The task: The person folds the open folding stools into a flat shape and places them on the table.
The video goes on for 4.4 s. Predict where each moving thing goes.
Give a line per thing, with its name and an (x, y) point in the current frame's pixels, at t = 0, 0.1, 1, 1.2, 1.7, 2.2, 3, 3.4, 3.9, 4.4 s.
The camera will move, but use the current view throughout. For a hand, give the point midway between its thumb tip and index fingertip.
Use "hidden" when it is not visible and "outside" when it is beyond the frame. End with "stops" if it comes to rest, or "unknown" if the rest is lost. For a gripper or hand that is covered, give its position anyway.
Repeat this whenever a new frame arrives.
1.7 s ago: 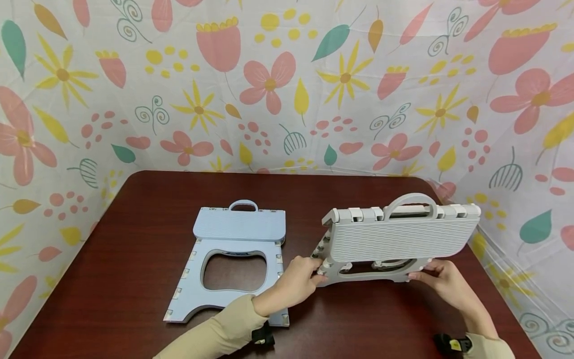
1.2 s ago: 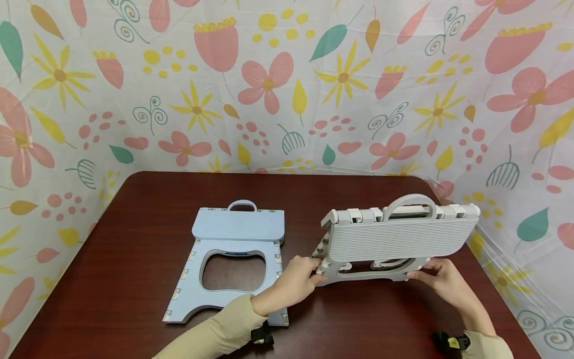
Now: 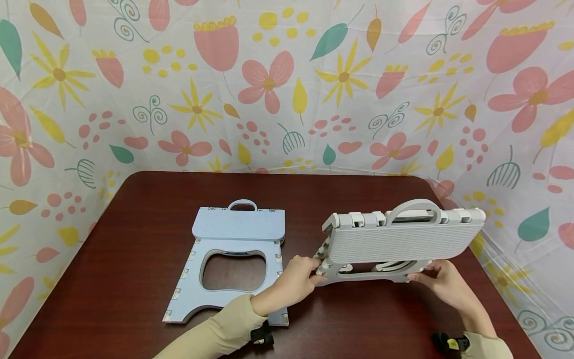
left hand: (336, 278) (335, 278) (333, 277) (333, 276) (331, 277) (321, 268) (336, 262) (335, 262) (334, 263) (334, 267)

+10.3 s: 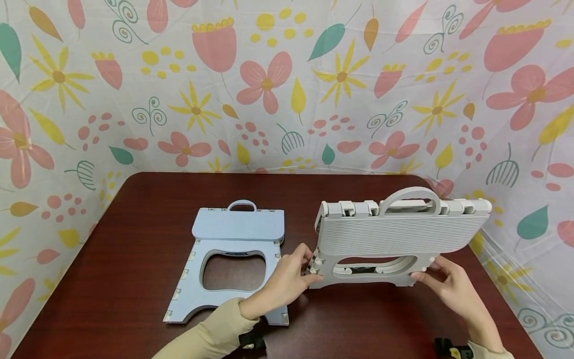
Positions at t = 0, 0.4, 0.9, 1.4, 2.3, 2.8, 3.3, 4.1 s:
light grey folding stool: (389, 244) (387, 243) (384, 240) (377, 236) (374, 236) (371, 236) (369, 235) (366, 235)

